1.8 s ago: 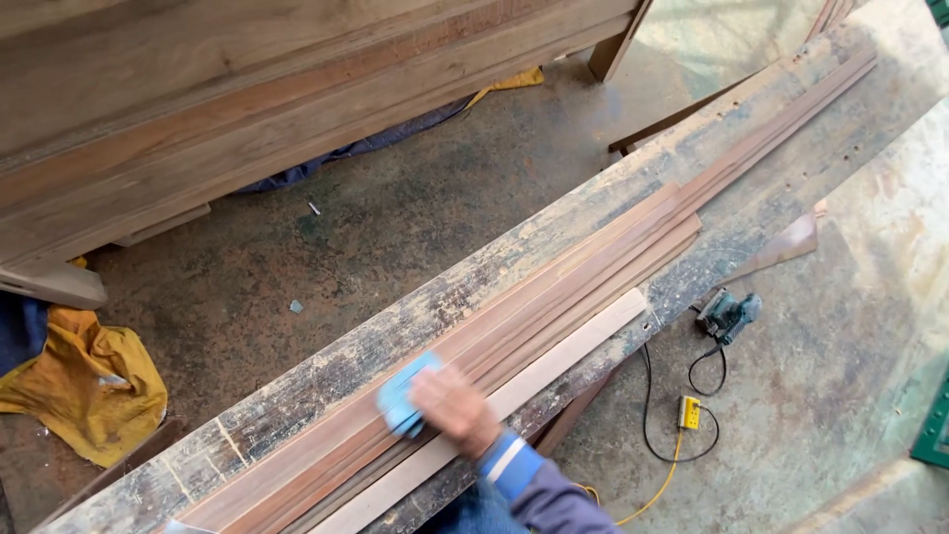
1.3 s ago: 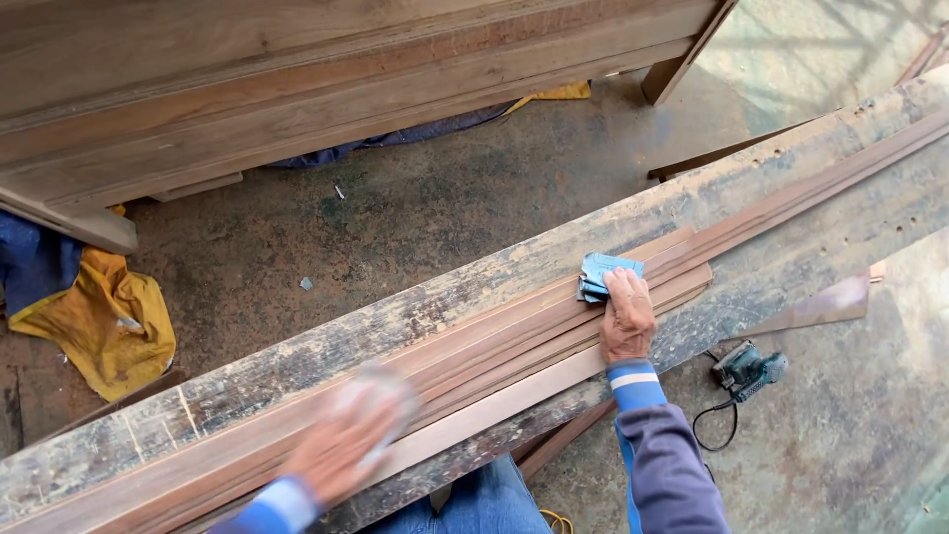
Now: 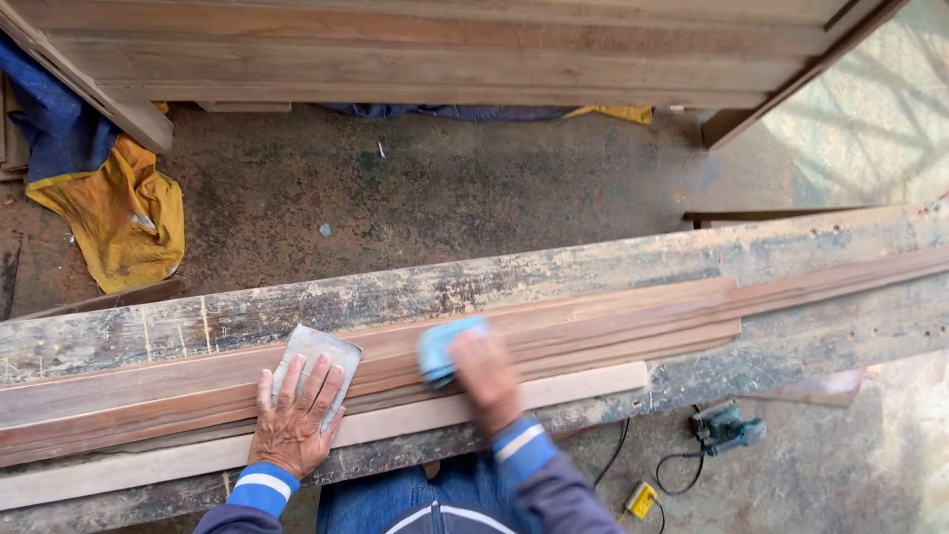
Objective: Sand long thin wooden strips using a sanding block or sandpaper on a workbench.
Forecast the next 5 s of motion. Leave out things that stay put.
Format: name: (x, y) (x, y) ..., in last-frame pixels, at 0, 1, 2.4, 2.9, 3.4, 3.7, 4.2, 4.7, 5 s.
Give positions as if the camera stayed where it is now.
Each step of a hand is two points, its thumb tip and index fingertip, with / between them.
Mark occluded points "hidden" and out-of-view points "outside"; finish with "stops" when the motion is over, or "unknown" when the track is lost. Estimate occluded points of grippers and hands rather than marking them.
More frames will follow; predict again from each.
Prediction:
folded blue sandpaper: (449, 350) (528, 333) (459, 349) (505, 335) (552, 323) (565, 322) (557, 326) (538, 336) (704, 306)
long reddish grooved wooden strip: (418, 369) (420, 363) (417, 365) (416, 367) (416, 366) (435, 357) stops
right hand: (484, 359)/(473, 337) (543, 348)/(536, 328) (488, 357)/(481, 336) (515, 353)/(504, 332) (537, 346)/(527, 322) (572, 334)/(584, 313) (575, 324)/(586, 311) (560, 334)/(574, 317) (664, 309)/(669, 309)

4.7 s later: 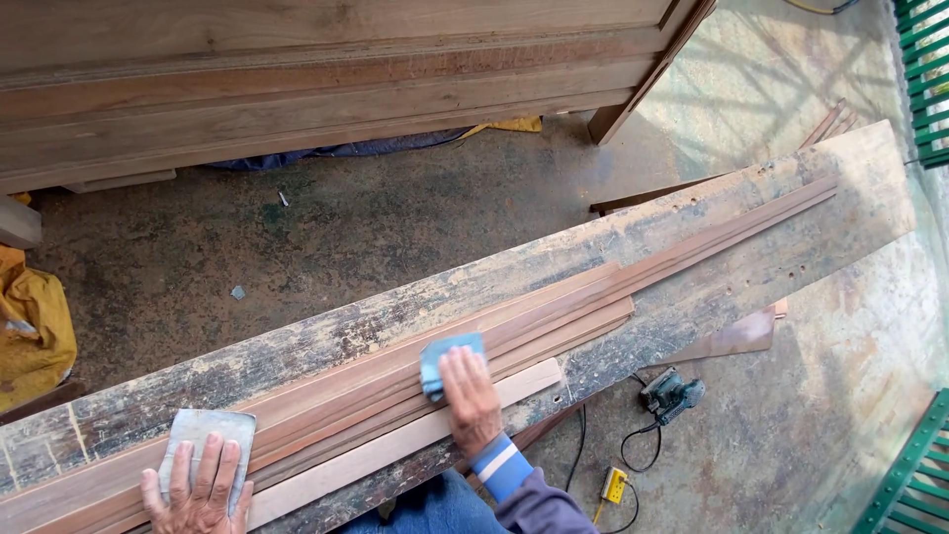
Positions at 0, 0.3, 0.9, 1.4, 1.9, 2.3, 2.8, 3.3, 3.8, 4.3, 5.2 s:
folded blue sandpaper: (449, 363) (595, 301) (465, 366) (434, 381) (430, 370) (377, 381) (345, 399) (560, 295) (560, 300) (325, 413) (359, 383)
grey sandpaper sheet: (208, 454) (208, 453) (210, 455) (211, 456) (208, 456) (205, 455) (205, 457) (305, 416) (238, 438) outside (20, 516)
long reddish grooved wooden strip: (353, 405) (354, 406) (346, 409) (338, 413) (333, 413) (317, 418) (310, 426) (327, 415) (291, 435) (230, 467) (192, 474)
left hand: (253, 492)/(234, 448) (249, 493)/(230, 447) (251, 491)/(233, 449) (251, 492)/(234, 449) (248, 487)/(231, 446) (252, 488)/(233, 445) (249, 486)/(232, 444) (337, 454)/(332, 405) (279, 469)/(263, 425) outside/(48, 504) outside/(49, 505)
right hand: (471, 357)/(478, 338) (563, 311)/(567, 310) (479, 363)/(484, 345) (448, 383)/(441, 366) (447, 364)/(448, 354) (396, 381)/(386, 360) (373, 398)/(349, 381) (567, 308)/(559, 287) (562, 313)/(553, 290) (356, 420)/(321, 400) (328, 398)/(338, 382)

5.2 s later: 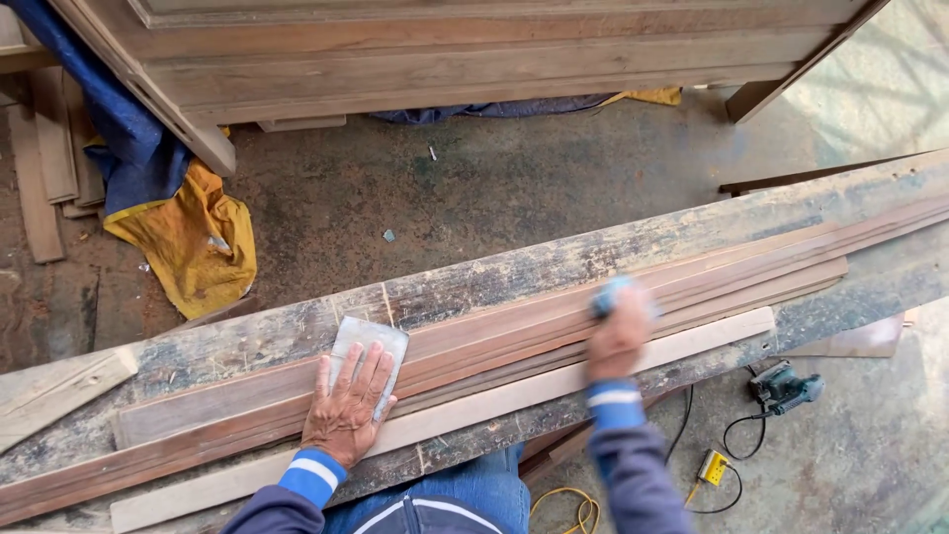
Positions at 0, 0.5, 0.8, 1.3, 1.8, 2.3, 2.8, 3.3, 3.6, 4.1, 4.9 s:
folded blue sandpaper: (617, 298) (699, 279) (596, 313) (611, 311) (617, 302) (643, 300) (660, 289) (689, 290) (769, 256) (707, 268) (740, 252)
grey sandpaper sheet: (366, 362) (367, 362) (523, 316) stops
long reddish grooved wooden strip: (482, 353) (521, 342) (555, 331) (582, 322) (585, 321) (585, 322) (591, 318) (599, 316) (604, 313) (606, 313) (579, 315)
left hand: (392, 401)/(389, 356) (396, 400)/(391, 357) (540, 359)/(542, 314) stops
right hand: (582, 309)/(596, 295) (680, 285)/(681, 268) (614, 318)/(605, 294) (633, 313)/(625, 290) (630, 310)/(626, 285) (654, 307)/(656, 283) (672, 302)/(663, 277) (705, 288)/(700, 269) (766, 267)/(769, 249) (722, 274)/(727, 251) (724, 274)/(717, 253)

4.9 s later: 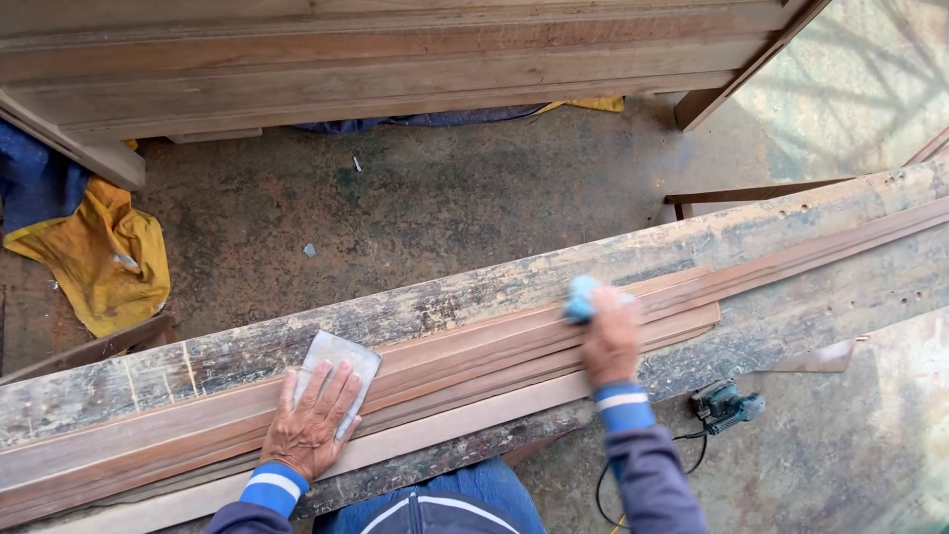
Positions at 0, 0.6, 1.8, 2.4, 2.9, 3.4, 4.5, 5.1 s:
folded blue sandpaper: (592, 300) (633, 297) (436, 365) (398, 379) (291, 401) (320, 398) (148, 452) (52, 492)
grey sandpaper sheet: (337, 377) (335, 380) (335, 378) (318, 390) outside outside outside outside
long reddish grooved wooden strip: (403, 372) (397, 378) (389, 389) (275, 431) (180, 459) (178, 455) (119, 473) (33, 499)
left hand: (358, 421)/(359, 377) (357, 421)/(357, 378) (357, 420)/(357, 376) (336, 434)/(330, 393) outside outside outside outside
right hand: (575, 323)/(568, 300) (616, 304)/(617, 291) (462, 375)/(450, 344) (416, 396)/(397, 367) (295, 421)/(288, 395) (315, 419)/(308, 390) (177, 458)/(136, 438) (70, 493)/(45, 493)

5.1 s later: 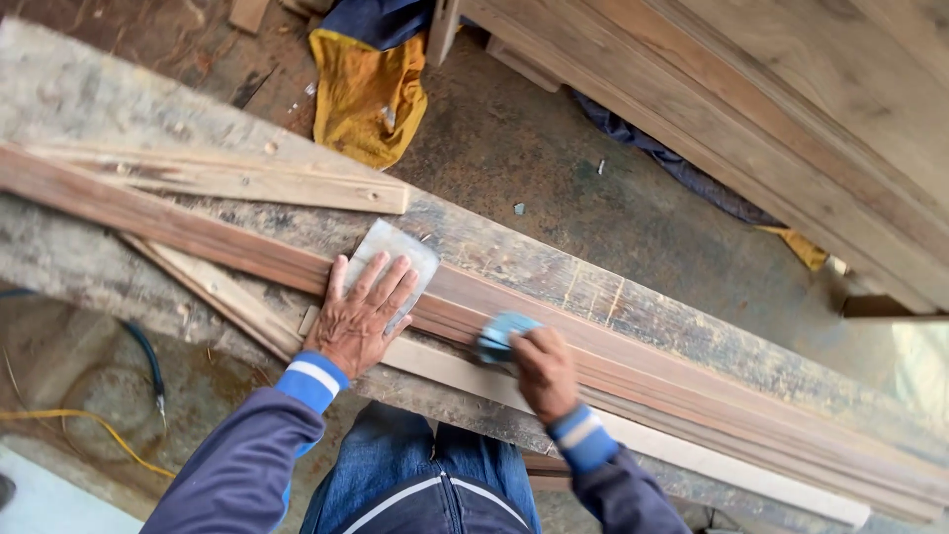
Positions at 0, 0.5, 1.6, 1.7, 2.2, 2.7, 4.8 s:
folded blue sandpaper: (507, 337) (565, 358) (544, 341) (548, 343) (414, 287) (381, 287) (864, 436)
grey sandpaper sheet: (390, 268) (380, 262) (256, 219) (257, 217) (253, 216) (254, 214) hidden
long reddish grooved wooden strip: (492, 332) (493, 334) (454, 319) (447, 317) (425, 302) (447, 313) (795, 413)
left hand: (409, 318)/(414, 273) (409, 308)/(403, 260) (295, 268)/(295, 217) (285, 267)/(287, 218) stops
right hand: (516, 346)/(509, 336) (568, 367)/(562, 356) (550, 354)/(543, 342) (552, 353)/(548, 341) (431, 309)/(421, 296) (405, 309)/(395, 290) (854, 442)/(839, 444)

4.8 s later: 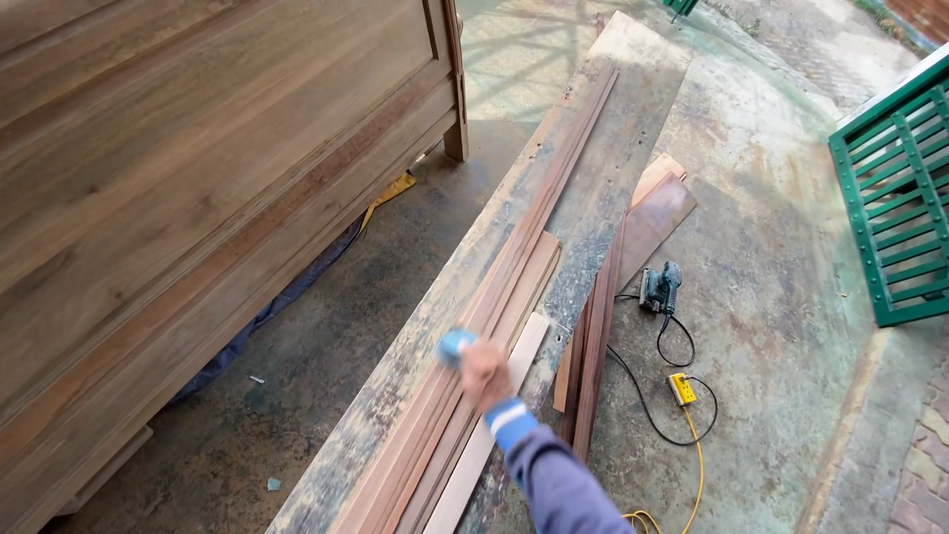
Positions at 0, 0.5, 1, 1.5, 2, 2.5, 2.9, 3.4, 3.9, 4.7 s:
folded blue sandpaper: (458, 349) (460, 353) (508, 252) (513, 236) (524, 216) (521, 223) (520, 226) stops
grey sandpaper sheet: hidden hidden (381, 504) (446, 384) (513, 260) (504, 286) (439, 418) (461, 382) (506, 297) (422, 442)
long reddish grooved wooden strip: (421, 420) (437, 396) (430, 423) (437, 383) (453, 352) (456, 355) (458, 369) (441, 401) (431, 429) (414, 457)
right hand: (461, 361)/(462, 373) (458, 355)/(470, 368) (511, 257)/(512, 255) (519, 239)/(525, 246) (528, 221)/(530, 219) (525, 227)/(526, 222) (524, 227)/(525, 223) (526, 231)/(526, 228) stops

